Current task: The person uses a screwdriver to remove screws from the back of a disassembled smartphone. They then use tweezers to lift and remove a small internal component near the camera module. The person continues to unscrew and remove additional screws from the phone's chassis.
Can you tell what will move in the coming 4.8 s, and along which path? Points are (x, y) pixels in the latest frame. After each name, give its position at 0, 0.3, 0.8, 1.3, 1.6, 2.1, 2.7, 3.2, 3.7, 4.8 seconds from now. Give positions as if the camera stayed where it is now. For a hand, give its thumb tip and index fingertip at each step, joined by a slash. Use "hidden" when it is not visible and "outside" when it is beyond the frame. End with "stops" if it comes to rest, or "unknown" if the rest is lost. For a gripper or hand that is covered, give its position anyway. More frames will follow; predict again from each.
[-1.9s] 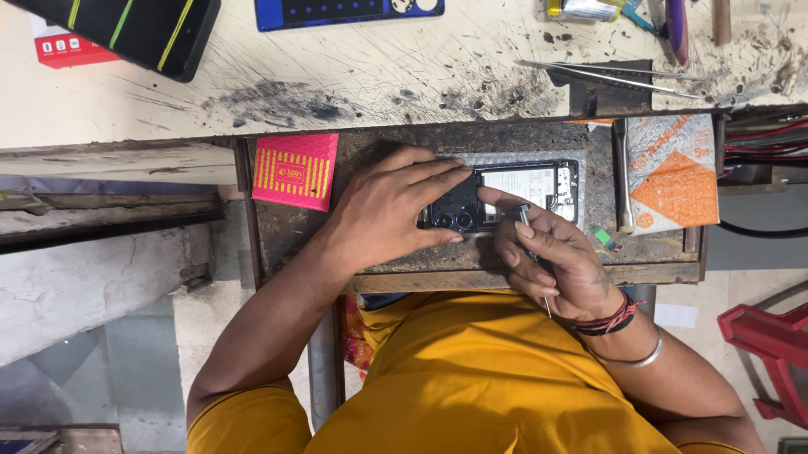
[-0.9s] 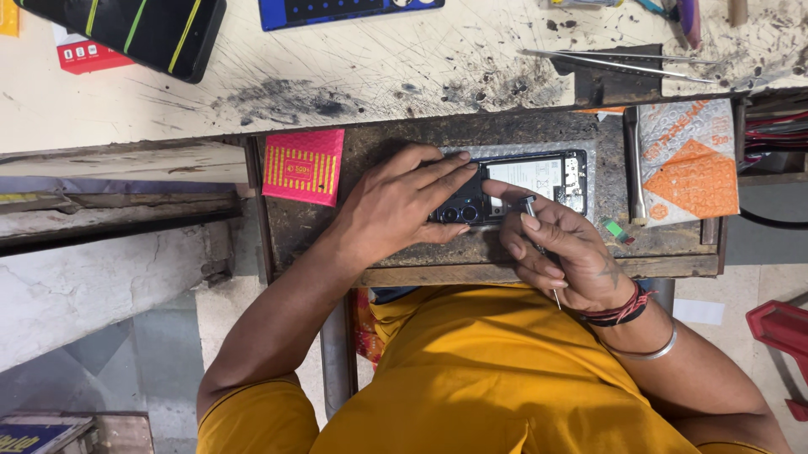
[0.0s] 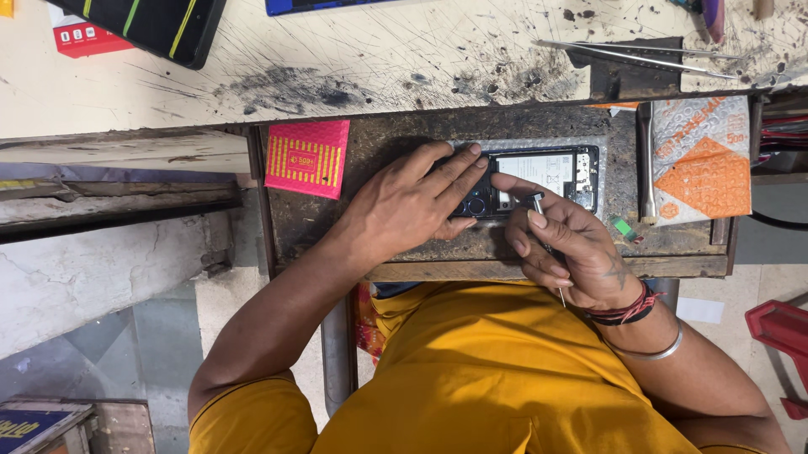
small metal precision screwdriver: (548, 246) (548, 247) (547, 245) (547, 244) (562, 230) (494, 221) (465, 229) hidden hidden (470, 231)
left hand: (471, 226)/(476, 161) (472, 228)/(478, 162) (471, 231)/(477, 160) (458, 234)/(470, 146) (456, 235)/(471, 149) (445, 231)/(466, 149) (442, 229)/(467, 149) (446, 234)/(467, 148) (459, 225)/(467, 173) (463, 223)/(473, 167)
right hand: (538, 212)/(500, 186) (536, 214)/(500, 185) (535, 214)/(499, 185) (542, 210)/(502, 186) (565, 217)/(538, 239) (488, 224)/(505, 209) (467, 232)/(459, 201) (463, 252)/(426, 259) (463, 246)/(426, 249) (471, 240)/(448, 232)

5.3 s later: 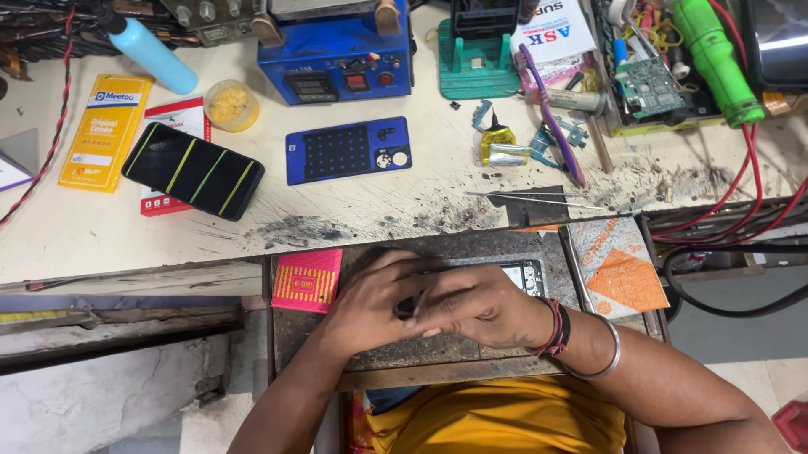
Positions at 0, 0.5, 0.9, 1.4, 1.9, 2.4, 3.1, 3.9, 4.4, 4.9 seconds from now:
small metal precision screwdriver: (428, 325) (426, 324) hidden hidden hidden (416, 307) (510, 329) (519, 362) stops
left hand: (434, 331)/(437, 281) (433, 333)/(438, 282) (437, 335)/(435, 284) (440, 336)/(432, 296) (434, 326)/(437, 276) (427, 332)/(437, 269) stops
right hand: (435, 329)/(416, 323) (432, 327)/(409, 320) (431, 330)/(407, 324) (433, 341)/(412, 342) (439, 321)/(418, 326) (431, 306)/(410, 294) (488, 306)/(465, 277) (507, 325)/(472, 313) stops

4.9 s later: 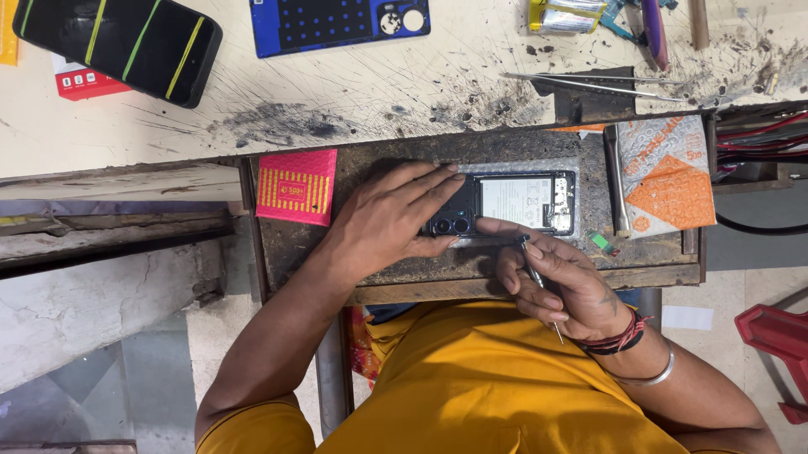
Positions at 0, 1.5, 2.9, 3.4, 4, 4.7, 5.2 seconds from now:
small metal precision screwdriver: (539, 282) (475, 200) (448, 204) (437, 214) (418, 224) (420, 220) (426, 210)
left hand: (454, 244)/(456, 176) (452, 253)/(455, 165) (453, 249)/(446, 174) (453, 251)/(448, 176) (443, 211)/(437, 198) (451, 214)/(442, 201) (444, 207)/(446, 201)
right hand: (534, 245)/(489, 227) (466, 205)/(479, 190) (439, 223)/(442, 188) (443, 230)/(439, 200) (437, 249)/(419, 225) (448, 243)/(428, 220) (449, 226)/(432, 197)

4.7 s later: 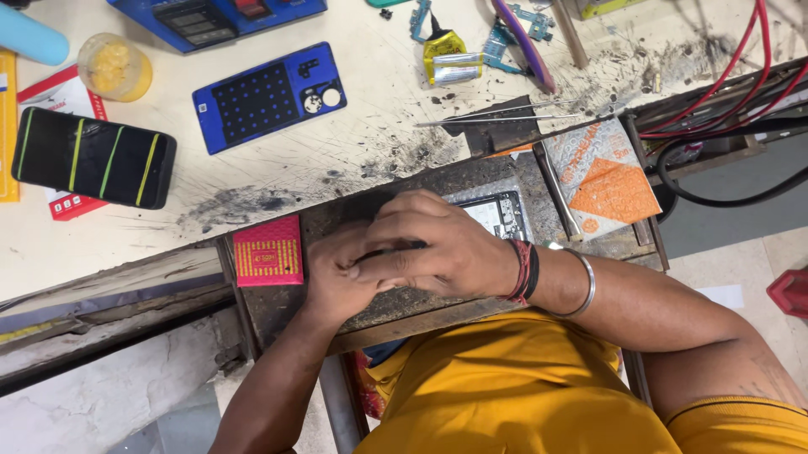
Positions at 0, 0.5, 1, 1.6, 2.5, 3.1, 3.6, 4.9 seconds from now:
small metal precision screwdriver: (357, 270) (362, 260) (379, 255) (365, 249) (390, 229) (463, 211) (489, 285) (481, 280)
left hand: (403, 253)/(393, 243) (396, 248)/(396, 242) (396, 246)/(395, 241) (399, 247)/(387, 230) (376, 231)/(377, 218) (413, 290)/(403, 215) (417, 284)/(406, 210) (423, 281)/(412, 210)
right hand: (389, 284)/(362, 269) (389, 268)/(362, 248) (394, 256)/(366, 244) (390, 263)/(368, 246) (398, 233)/(373, 203) (449, 215)/(428, 181) (470, 252)/(439, 235) (464, 256)/(433, 237)

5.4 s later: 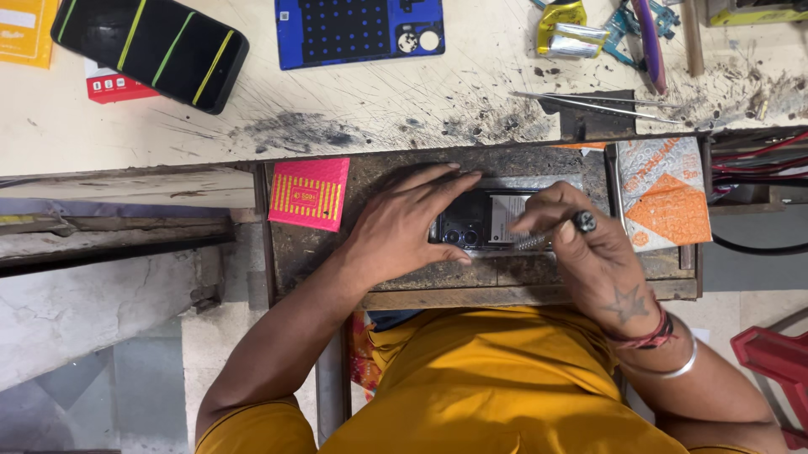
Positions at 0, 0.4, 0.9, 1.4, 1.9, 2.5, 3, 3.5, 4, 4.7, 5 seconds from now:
small metal precision screwdriver: (550, 235) (482, 185) (477, 186) (465, 191) (467, 194) hidden hidden hidden hidden (452, 220) (450, 201)
left hand: (465, 269)/(471, 172) (451, 262)/(445, 163) (449, 262)/(446, 162) (448, 261)/(439, 175) (447, 261)/(442, 175) (445, 205)/(438, 194) (453, 207)/(445, 184) (459, 208)/(445, 192) (458, 208)/(429, 200) (453, 212)/(432, 193) (453, 201)/(454, 188)
right hand: (561, 231)/(522, 231) (474, 187)/(484, 173) (466, 191)/(478, 180) (457, 201)/(456, 185) (461, 205)/(452, 192) (453, 204)/(439, 174) (461, 210)/(443, 180) (455, 213)/(433, 187) (439, 227)/(423, 197) (451, 225)/(434, 208) (451, 214)/(436, 188)

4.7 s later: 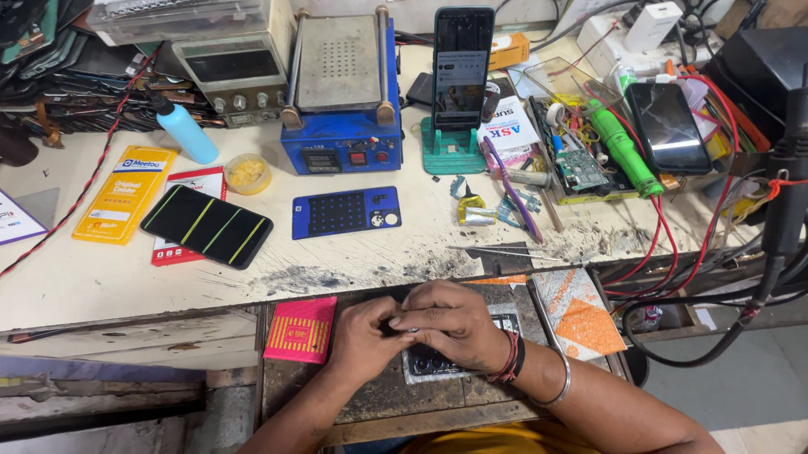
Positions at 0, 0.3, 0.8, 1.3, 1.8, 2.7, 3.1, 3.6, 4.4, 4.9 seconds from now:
small metal precision screwdriver: (412, 330) (409, 316) hidden hidden hidden (414, 306) (465, 297) (494, 391) (488, 386) (488, 386)
left hand: (417, 334)/(400, 320) (416, 324)/(416, 314) (416, 330)/(407, 318) (406, 334)/(405, 316) (417, 336)/(404, 321) (402, 319)/(406, 308) (425, 366)/(422, 311) (425, 387)/(431, 316) (430, 381)/(431, 318) (431, 378)/(429, 317)
right hand: (412, 335)/(398, 320) (411, 326)/(398, 306) (411, 331)/(400, 313) (412, 339)/(400, 321) (414, 339)/(404, 323) (423, 301)/(414, 275) (456, 287)/(448, 252) (476, 358)/(451, 341) stops

